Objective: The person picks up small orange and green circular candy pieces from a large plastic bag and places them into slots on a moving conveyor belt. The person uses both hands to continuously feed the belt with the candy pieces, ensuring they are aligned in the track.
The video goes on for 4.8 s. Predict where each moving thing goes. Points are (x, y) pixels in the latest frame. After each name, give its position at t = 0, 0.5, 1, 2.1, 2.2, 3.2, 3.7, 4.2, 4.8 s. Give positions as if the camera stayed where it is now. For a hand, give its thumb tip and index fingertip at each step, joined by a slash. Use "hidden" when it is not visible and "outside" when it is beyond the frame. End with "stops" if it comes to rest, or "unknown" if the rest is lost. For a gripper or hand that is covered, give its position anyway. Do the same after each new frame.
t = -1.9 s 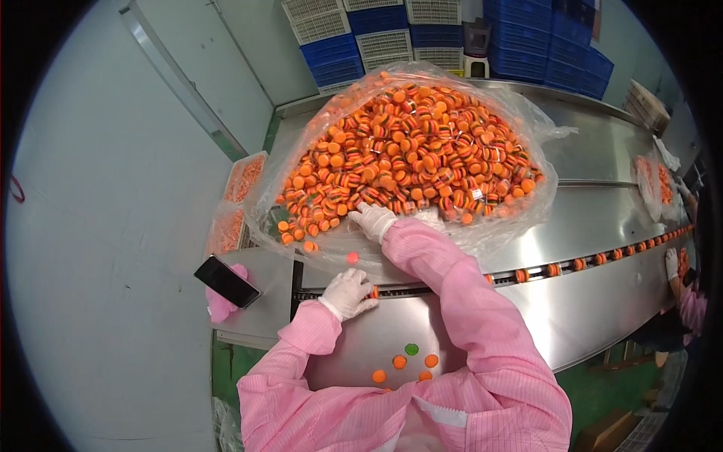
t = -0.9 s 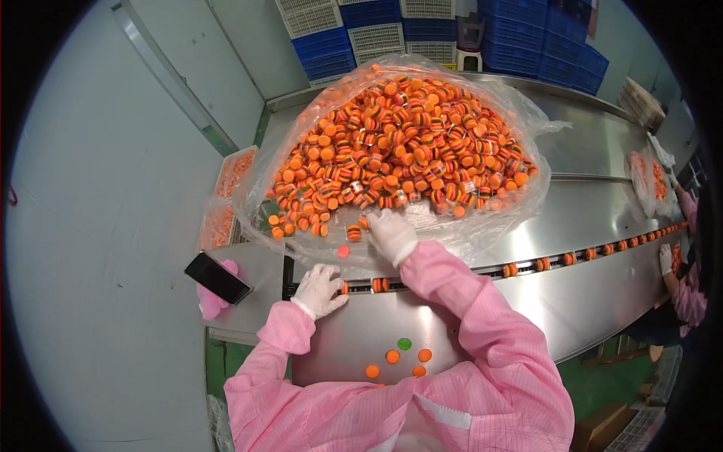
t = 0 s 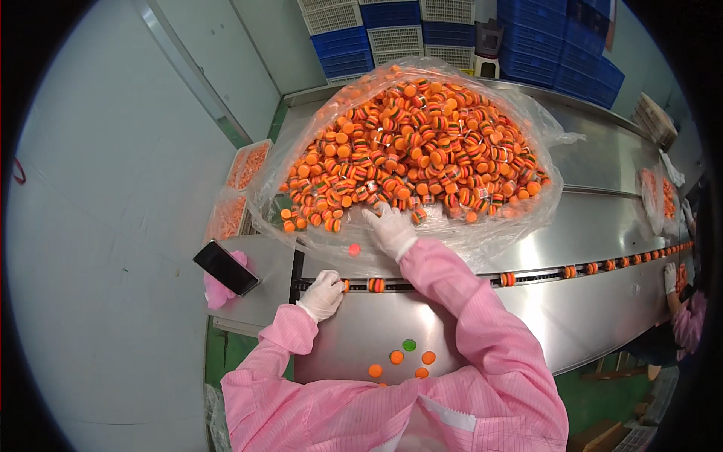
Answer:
orange burger candy: (433, 282) (469, 281) (469, 281) (469, 281) (469, 281) (469, 281) (469, 281) hidden hidden
orange burger candy: (345, 286) (496, 282) stops
orange burger candy: (378, 208) (358, 246) (352, 281) hidden hidden (487, 279) stops
orange burger candy: hidden hidden (336, 282) (410, 282) stops
orange burger candy: hidden hidden hidden (342, 282) (341, 281) (585, 261) stops
orange burger candy: hidden hidden hidden (417, 203) (418, 204) (538, 236) (603, 258) stops
orange burger candy: hidden hidden hidden hidden hidden (366, 206) (560, 262) stops
orange burger candy: hidden hidden hidden hidden hidden (289, 206) (328, 274) (527, 261) (527, 261)
orange burger candy: hidden hidden hidden hidden hidden hidden hidden (324, 219) (376, 274)
left hand: (341, 294)/(342, 289) (333, 232)/(336, 222) (333, 280)/(335, 273) (348, 263)/(337, 256) (350, 259)/(338, 251) (300, 202)/(303, 194) (339, 269)/(331, 265) (312, 218)/(309, 207) (342, 278)/(333, 269)
right hand: (375, 235)/(373, 225) (368, 247)/(365, 241) (363, 286)/(371, 281) (414, 222)/(410, 215) (416, 222)/(412, 214) (376, 207)/(374, 200) (363, 241)/(359, 231) (350, 227)/(345, 220) (395, 280)/(393, 275)

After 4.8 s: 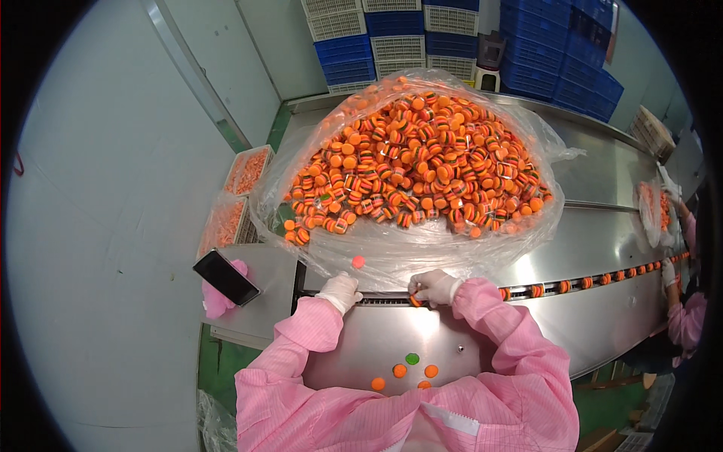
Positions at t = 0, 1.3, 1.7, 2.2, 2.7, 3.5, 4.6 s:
orange burger candy: (417, 298) (534, 283) (534, 283) (534, 283) (534, 283) hidden hidden
orange burger candy: hidden (347, 298) (347, 298) (340, 293) (378, 295) hidden (618, 278)
orange burger candy: hidden hidden hidden (404, 276) (629, 274) stops
orange burger candy: hidden hidden hidden hidden hidden (408, 255) (573, 282)
orange burger candy: hidden hidden hidden hidden hidden (317, 223) (547, 287)
left hand: (361, 296)/(352, 287) (330, 232)/(340, 222) (325, 229)/(330, 215) (333, 298)/(334, 295) (371, 290)/(369, 287) (298, 237)/(299, 226) (277, 208)/(259, 195)
right hand: (417, 297)/(413, 292) (368, 230)/(367, 225) (371, 236)/(360, 230) (384, 274)/(377, 270) (409, 264)/(413, 261) (388, 268)/(390, 261) (402, 229)/(397, 221)

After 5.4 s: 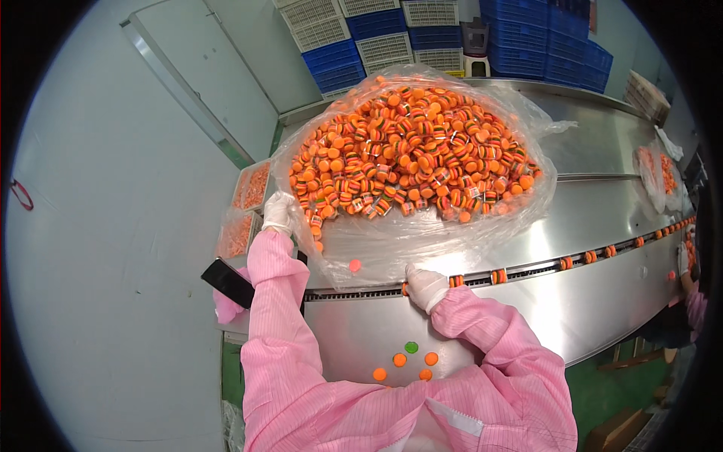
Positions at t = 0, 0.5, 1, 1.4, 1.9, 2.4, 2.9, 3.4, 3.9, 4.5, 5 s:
large clear plastic bag of candies: (411, 164) (407, 163) (408, 168) (408, 168) (408, 168) (408, 168) (408, 168) (408, 168) (422, 173) (427, 176) (438, 177)
orange burger candy: (406, 288) (466, 283) (537, 274) (537, 274) (537, 274) (537, 274) (537, 274) (537, 274) hidden hidden hidden
orange burger candy: hidden (336, 249) (370, 277) (416, 287) (416, 287) (416, 287) (416, 287) (416, 287) (416, 287) (416, 287) hidden
orange burger candy: hidden hidden hidden (309, 231) (380, 293) (387, 291) (387, 291) hidden hidden hidden hidden
orange burger candy: hidden hidden hidden hidden hidden (422, 209) (393, 295) (603, 251) stops
orange burger candy: hidden hidden hidden hidden hidden (327, 220) (360, 303) (585, 256) stops
left hand: (289, 198)/(288, 197) (271, 233)/(270, 225) (315, 239)/(306, 232) (324, 243)/(320, 234) (374, 301)/(375, 289) (335, 237)/(336, 227) (355, 295)/(355, 291) (404, 257)/(403, 246) (406, 242)/(409, 235) (483, 245)/(489, 243) (382, 261)/(387, 259)
right hand: (407, 283)/(413, 277) (348, 252)/(336, 243) (381, 283)/(379, 274) (408, 237)/(403, 228) (410, 218)/(409, 211) (419, 223)/(419, 216) (394, 285)/(400, 280) (440, 254)/(439, 241) (488, 249)/(486, 230) (494, 252)/(492, 243) (583, 215)/(579, 220)

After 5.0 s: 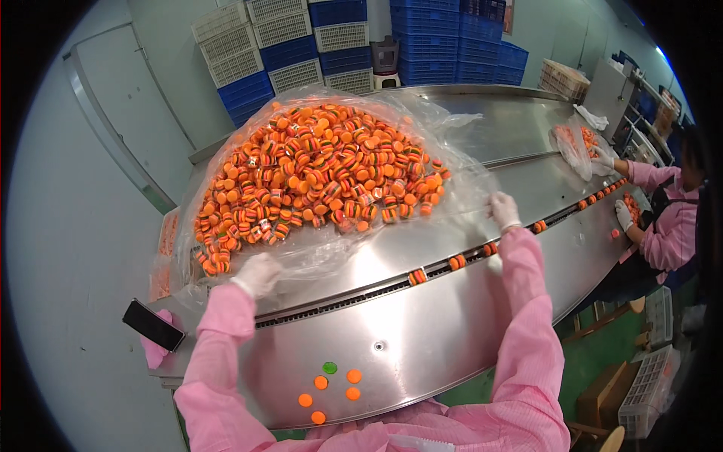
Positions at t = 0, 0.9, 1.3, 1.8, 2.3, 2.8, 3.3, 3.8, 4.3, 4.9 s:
orange burger candy: hidden hidden (370, 248) (371, 244) (375, 277) (499, 220) stops
orange burger candy: hidden hidden (403, 234) (403, 234) (403, 234) (402, 236) (383, 291) (419, 277) (457, 262) (457, 262)
orange burger candy: hidden hidden hidden hidden hidden hidden (364, 224) (363, 222) (356, 222) (387, 285)
left hand: (277, 276)/(281, 274) (233, 290)/(231, 284) (316, 266)/(309, 232) (297, 265)/(306, 253) (338, 250)/(338, 236) (334, 219)/(330, 221) (333, 208)/(329, 208) (335, 216)/(334, 216) (333, 239)/(340, 231) (301, 255)/(303, 238)
right hand: (487, 196)/(483, 202) (507, 190)/(503, 185) (520, 167)/(514, 145) (373, 250)/(374, 234) (377, 287)/(379, 275) (394, 240)/(409, 226) (384, 282)/(386, 273) (356, 229)/(375, 210) (361, 229)/(367, 217) (387, 284)/(390, 275)

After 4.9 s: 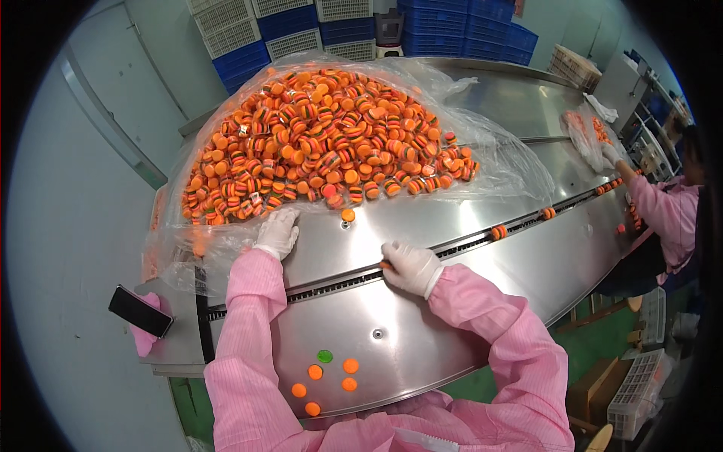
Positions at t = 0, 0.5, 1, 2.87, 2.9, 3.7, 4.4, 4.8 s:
orange burger candy: (386, 267) (418, 259) (418, 259) hidden hidden hidden hidden hidden
orange burger candy: hidden (454, 263) (431, 249) hidden hidden hidden hidden hidden
orange burger candy: hidden hidden hidden (315, 188) (315, 188) (298, 247) (349, 275) (387, 266)
left hand: (295, 230)/(297, 212) (290, 226)/(292, 214) (343, 210)/(347, 193) (292, 268)/(293, 248) (292, 266)/(292, 247) (313, 270)/(319, 250) (333, 256)/(338, 244) (336, 200)/(327, 190)
right hand: (386, 265)/(390, 256) (445, 240)/(444, 245) (426, 255)/(429, 239) (333, 203)/(333, 199) (333, 202)/(334, 199) (352, 239)/(342, 218) (376, 271)/(367, 256) (393, 270)/(397, 260)

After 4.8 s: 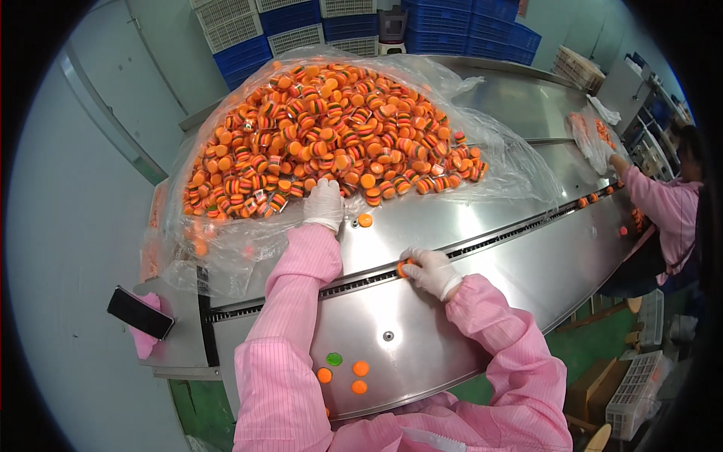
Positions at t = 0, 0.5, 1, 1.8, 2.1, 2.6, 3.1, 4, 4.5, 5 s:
large clear plastic bag of candies: (336, 151) (336, 151) (336, 151) (336, 151) (336, 151) (336, 151) (314, 149) (302, 154) (317, 151) (317, 151)
pink candy disc: (247, 251) (247, 251) (247, 251) (247, 251) (247, 251) (247, 251) (247, 251) (256, 250) (252, 270) (350, 406)
orange burger candy: (404, 269) (458, 257) (513, 242) (513, 242) (513, 242) (513, 242) (513, 242) hidden hidden hidden
red-topped burger candy: hidden (323, 241) (327, 267) (346, 284) (342, 257) (328, 267) (331, 286) (398, 268) (436, 257) (436, 257)
orange candy disc: (365, 220) (362, 216) (367, 234) (343, 280) hidden hidden hidden hidden hidden hidden
orange burger candy: hidden hidden hidden hidden hidden hidden hidden (281, 198) (344, 284) (385, 270)
left hand: (342, 199)/(333, 188) (325, 244)/(328, 231) (327, 268)/(330, 256) (329, 284)/(336, 277) (306, 256)/(305, 246) (332, 278)/(330, 259) (231, 226)/(232, 208) (255, 255)/(253, 242) (253, 273)/(255, 268) (285, 257)/(294, 232)
right hand: (402, 271)/(405, 261) (359, 219)/(365, 209) (369, 233)/(369, 229) (352, 295)/(344, 276) (344, 260)/(338, 247) (331, 271)/(331, 260) (340, 293)/(334, 288) (281, 201)/(275, 194) (352, 296)/(347, 283) (369, 205)/(364, 197)

